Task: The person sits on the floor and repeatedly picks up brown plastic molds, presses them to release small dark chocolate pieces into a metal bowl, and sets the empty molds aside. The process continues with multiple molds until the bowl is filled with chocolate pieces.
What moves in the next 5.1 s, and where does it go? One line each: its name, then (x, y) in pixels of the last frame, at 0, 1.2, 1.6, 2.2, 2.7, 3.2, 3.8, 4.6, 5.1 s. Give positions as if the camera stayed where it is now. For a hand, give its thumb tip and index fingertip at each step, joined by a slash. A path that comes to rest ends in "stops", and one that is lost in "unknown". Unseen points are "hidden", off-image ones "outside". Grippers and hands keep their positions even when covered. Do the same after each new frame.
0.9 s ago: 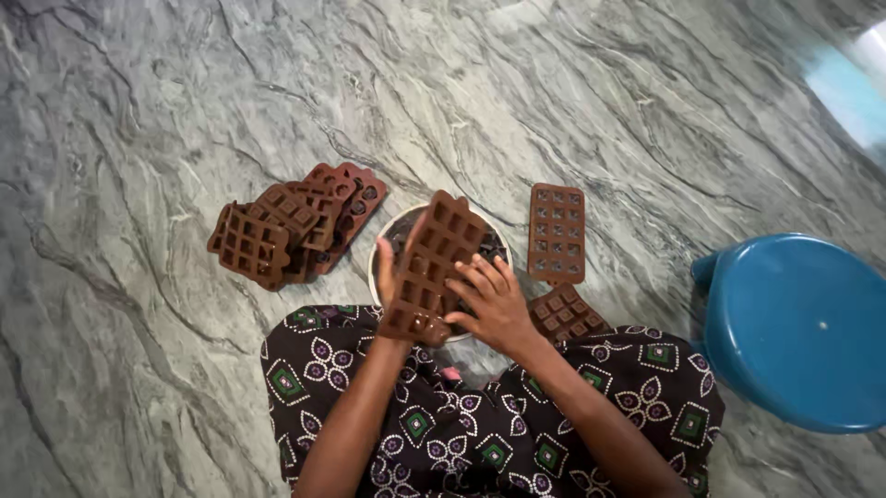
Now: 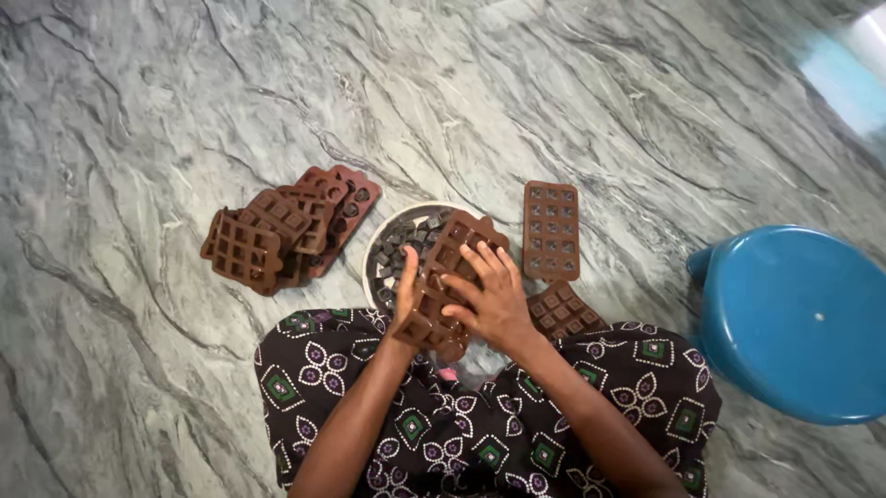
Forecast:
brown square-cavity chocolate mold: (450, 281) (415, 259) (427, 252) (422, 244) (445, 252) (427, 255) (433, 244) (441, 249) (321, 188)
left hand: (404, 248)/(462, 248) (353, 238)/(412, 209) (366, 239)/(419, 218) (365, 236)/(424, 210) (394, 244)/(441, 226) (381, 247)/(433, 232) (380, 248)/(425, 222) (430, 247)/(438, 219) (318, 223)/(310, 226)
right hand: (443, 311)/(446, 276) (454, 314)/(429, 295) (455, 307)/(434, 279) (471, 299)/(447, 281) (460, 308)/(433, 290) (455, 309)/(437, 286) (461, 297)/(462, 285) (472, 299)/(457, 286) (490, 278)/(475, 264)

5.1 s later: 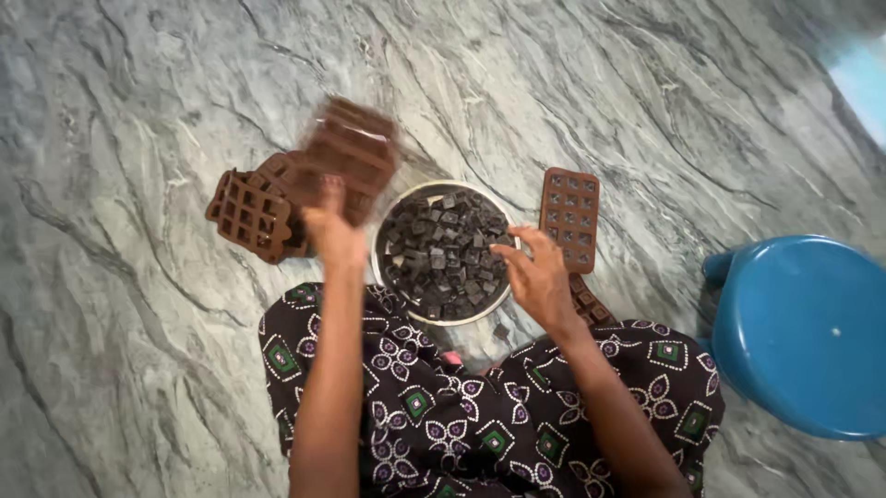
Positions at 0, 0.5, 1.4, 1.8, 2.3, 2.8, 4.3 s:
brown square-cavity chocolate mold: (346, 156) (298, 192) (288, 189) stops
brown square-cavity chocolate mold: (588, 304) (588, 304) (588, 304) (588, 304) (561, 307) (561, 309) (489, 285)
left hand: (336, 192)/(326, 195) (313, 218)/(310, 214) (470, 399)/(472, 383) (455, 409)/(480, 386) (479, 411)/(467, 382) (490, 401)/(489, 380) (456, 261)/(453, 242)
right hand: (508, 264)/(496, 248) (528, 286)/(523, 281) (515, 295)/(515, 288) (517, 242)/(520, 223) (551, 277)/(551, 261) (548, 314)/(557, 280) (513, 271)/(502, 261)

